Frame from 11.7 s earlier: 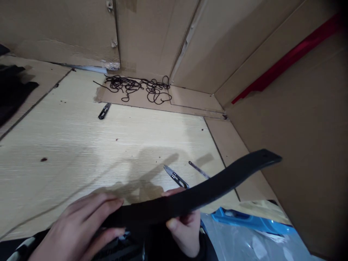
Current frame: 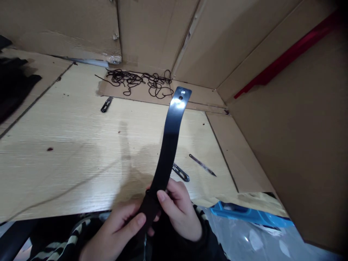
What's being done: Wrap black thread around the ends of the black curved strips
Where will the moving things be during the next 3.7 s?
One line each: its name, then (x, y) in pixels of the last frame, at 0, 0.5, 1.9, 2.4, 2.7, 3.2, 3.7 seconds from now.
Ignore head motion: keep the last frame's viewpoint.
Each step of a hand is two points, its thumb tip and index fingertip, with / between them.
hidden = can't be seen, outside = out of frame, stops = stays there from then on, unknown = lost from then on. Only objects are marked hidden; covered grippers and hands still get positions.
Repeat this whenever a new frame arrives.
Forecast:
black curved strip: (162, 173) (161, 174) (151, 171) (143, 168) (146, 172) stops
black thread: hidden hidden (155, 198) (153, 199) (154, 200) (157, 200) (162, 201)
left hand: (147, 211)/(156, 215) (148, 206)/(154, 214) (157, 207)/(156, 200) (151, 200)/(151, 196) (137, 185)/(151, 193) (133, 182)/(147, 189) (135, 185)/(145, 193)
right hand: (156, 190)/(149, 196) (155, 192)/(148, 199) (154, 197)/(152, 201) (155, 198)/(150, 200) (155, 197)/(149, 199) (164, 196)/(160, 200) (176, 198)/(172, 202)

